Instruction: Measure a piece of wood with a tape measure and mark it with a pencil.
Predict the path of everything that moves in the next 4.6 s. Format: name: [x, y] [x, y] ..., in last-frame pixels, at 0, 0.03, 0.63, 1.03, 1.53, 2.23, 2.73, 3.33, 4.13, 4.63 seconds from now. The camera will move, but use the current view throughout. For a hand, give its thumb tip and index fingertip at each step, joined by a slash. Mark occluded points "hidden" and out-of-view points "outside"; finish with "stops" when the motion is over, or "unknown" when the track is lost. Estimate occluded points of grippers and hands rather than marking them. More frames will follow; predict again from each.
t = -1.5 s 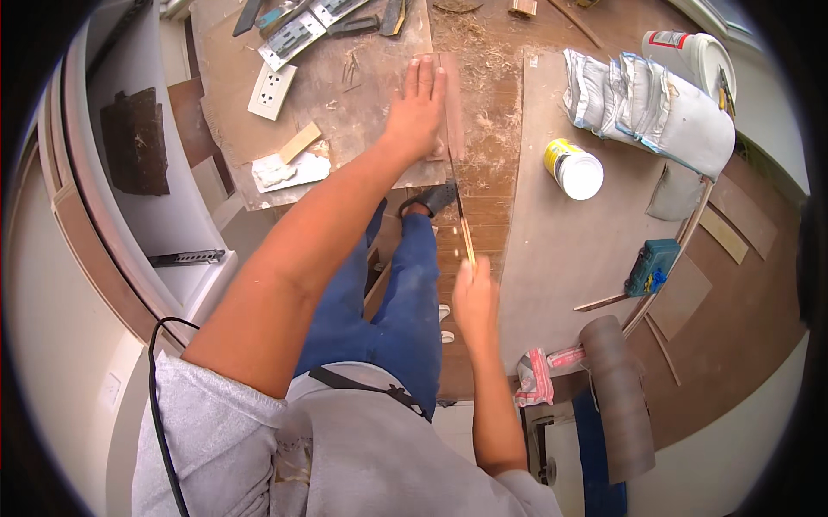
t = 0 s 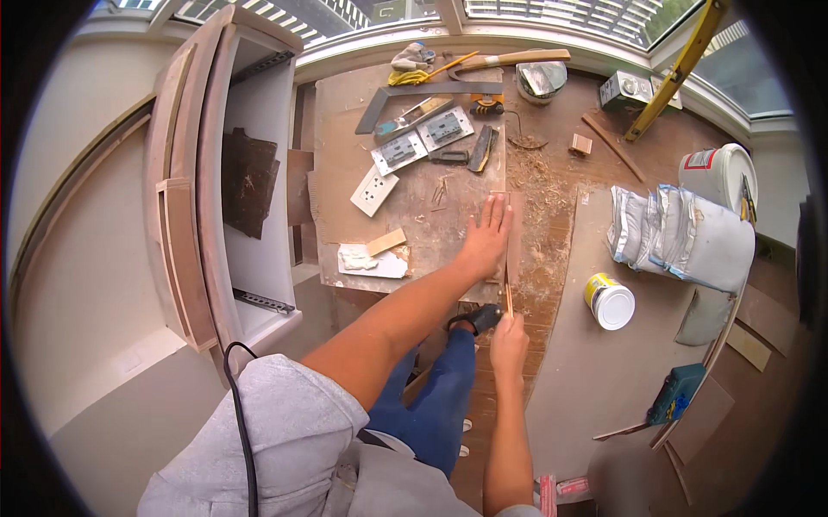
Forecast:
hand saw with wooden handle: [507, 287] [508, 275] [505, 281] [505, 278] [508, 277] [494, 333] [493, 333] [493, 336] [500, 292] [499, 289]
right hand: [508, 313]/[508, 319] [506, 307]/[507, 313] [500, 309]/[503, 315] [504, 305]/[506, 312] [507, 303]/[508, 311] [491, 358]/[493, 365] [491, 359]/[492, 366] [492, 357]/[494, 364] [498, 322]/[499, 329] [494, 319]/[495, 327]

